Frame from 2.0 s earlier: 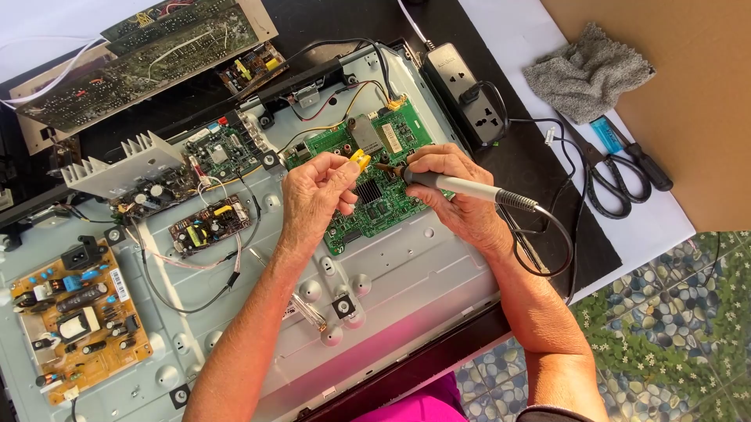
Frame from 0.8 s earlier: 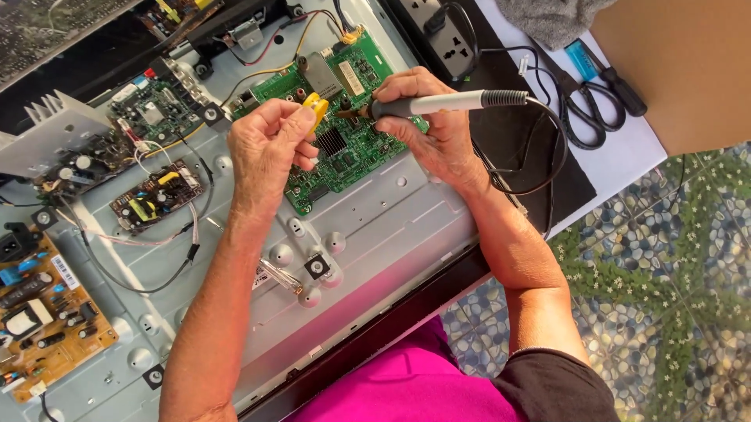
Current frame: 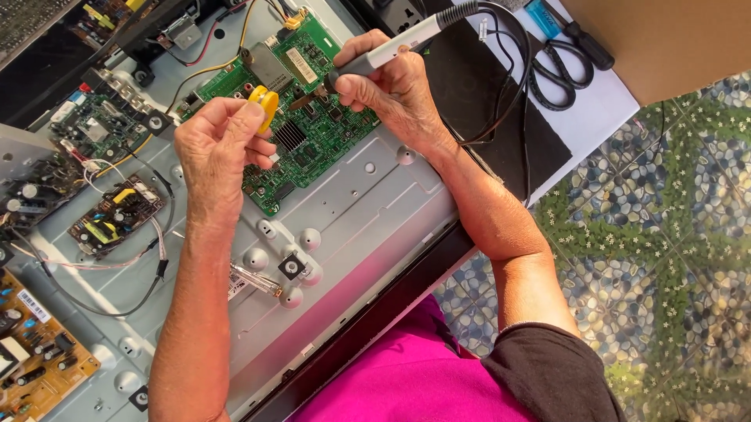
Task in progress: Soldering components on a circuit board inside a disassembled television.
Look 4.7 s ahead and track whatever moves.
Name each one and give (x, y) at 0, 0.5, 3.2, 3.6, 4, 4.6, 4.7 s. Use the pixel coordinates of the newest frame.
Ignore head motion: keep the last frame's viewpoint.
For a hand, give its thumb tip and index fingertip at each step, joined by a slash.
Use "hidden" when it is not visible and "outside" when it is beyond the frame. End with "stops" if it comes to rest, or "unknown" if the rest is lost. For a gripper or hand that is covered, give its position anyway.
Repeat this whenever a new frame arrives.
yellow solder spool: (263, 105) (255, 104) (201, 84) (204, 85) (202, 87) (258, 117) (257, 137)
white and grey soldering iron: (383, 54) (379, 62) (283, 10) (270, 35) (268, 33) (411, 174) (415, 179)
left hand: (257, 105)/(263, 114) (247, 105)/(255, 111) (191, 87)/(205, 90) (191, 89)/(206, 87) (189, 87)/(205, 88) (251, 133)/(259, 134) (255, 153)/(261, 155)
right hand: (338, 81)/(336, 72) (334, 89)/(336, 72) (257, 16)/outside (247, 31)/(265, 37) (245, 58)/(256, 62) (336, 172)/(342, 140) (345, 176)/(355, 145)

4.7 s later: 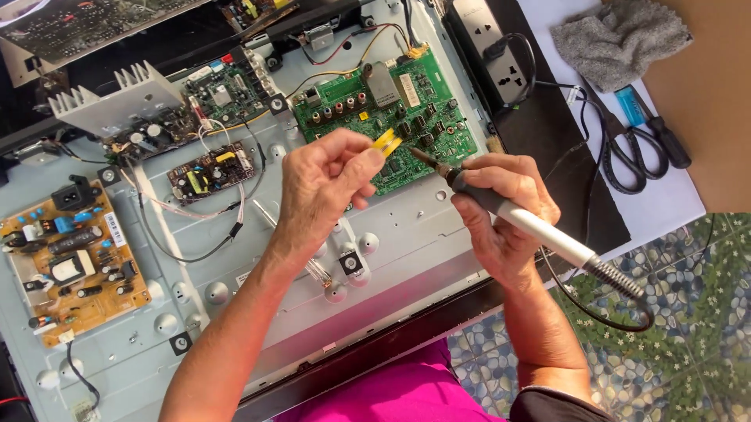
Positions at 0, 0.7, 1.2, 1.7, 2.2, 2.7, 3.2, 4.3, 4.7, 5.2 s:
yellow solder spool: (386, 143) (399, 155) (402, 155) (344, 166) (331, 183) (336, 181) (337, 184) (334, 180) stops
white and grey soldering iron: (519, 217) (495, 216) (489, 213) (490, 233) (431, 227) (432, 229) (431, 233) (427, 230) stops
left hand: (382, 156)/(381, 158) (395, 165)/(392, 170) (399, 163)/(396, 167) (340, 177)/(339, 179) (327, 193)/(328, 196) (332, 191)/(331, 192) stops
right hand: (453, 197)/(469, 173) (447, 188)/(463, 182) (441, 186)/(453, 180) (426, 211)/(445, 194) (379, 211)/(385, 197) stops

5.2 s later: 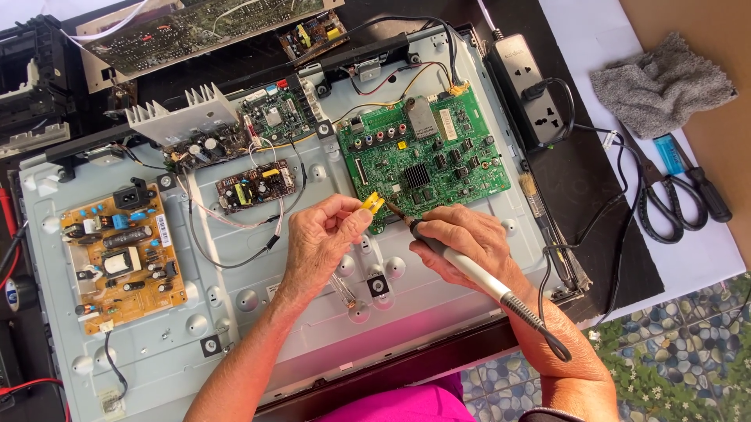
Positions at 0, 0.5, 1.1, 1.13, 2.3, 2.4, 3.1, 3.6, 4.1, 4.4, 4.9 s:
white and grey soldering iron: (460, 260) (460, 261) (461, 271) (461, 272) (459, 280) (461, 279) (459, 277) (446, 283) (449, 287) (460, 287) (457, 287)
right hand: (414, 242)/(419, 229) (414, 242)/(418, 229) (413, 246)/(424, 241) (414, 244)/(425, 240) (413, 256)/(414, 244) (416, 255)/(416, 242) (413, 253)/(414, 242) (409, 254)/(410, 250) stops

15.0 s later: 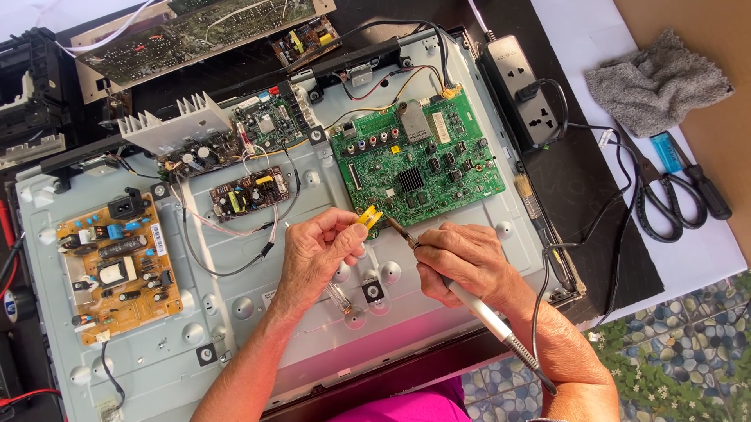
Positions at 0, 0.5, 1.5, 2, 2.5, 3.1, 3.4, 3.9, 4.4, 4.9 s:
yellow solder spool: (370, 217) (370, 217) (366, 214) (332, 198) (316, 200) (312, 240) (312, 244) (329, 254) (149, 325) (21, 324)
white and grey soldering iron: (462, 294) (461, 294) (468, 293) (472, 271) (495, 256) (430, 231) (416, 236) (432, 250) (363, 211) (114, 179)
left hand: (366, 228)/(365, 228) (366, 228)/(365, 228) (362, 224)/(361, 225) (325, 205)/(332, 203) (300, 210)/(316, 203) (285, 256)/(316, 244) (290, 262)/(319, 249) (305, 270)/(334, 251) (125, 355)/(136, 320) (4, 339)/(32, 329)
right hand: (421, 260)/(419, 262) (419, 259)/(418, 261) (425, 255)/(422, 257) (425, 242)/(423, 235) (432, 233)/(427, 228) (345, 216)/(345, 207) (339, 222)/(340, 220) (358, 245)/(366, 237) (284, 205)/(307, 214) outside/(71, 208)

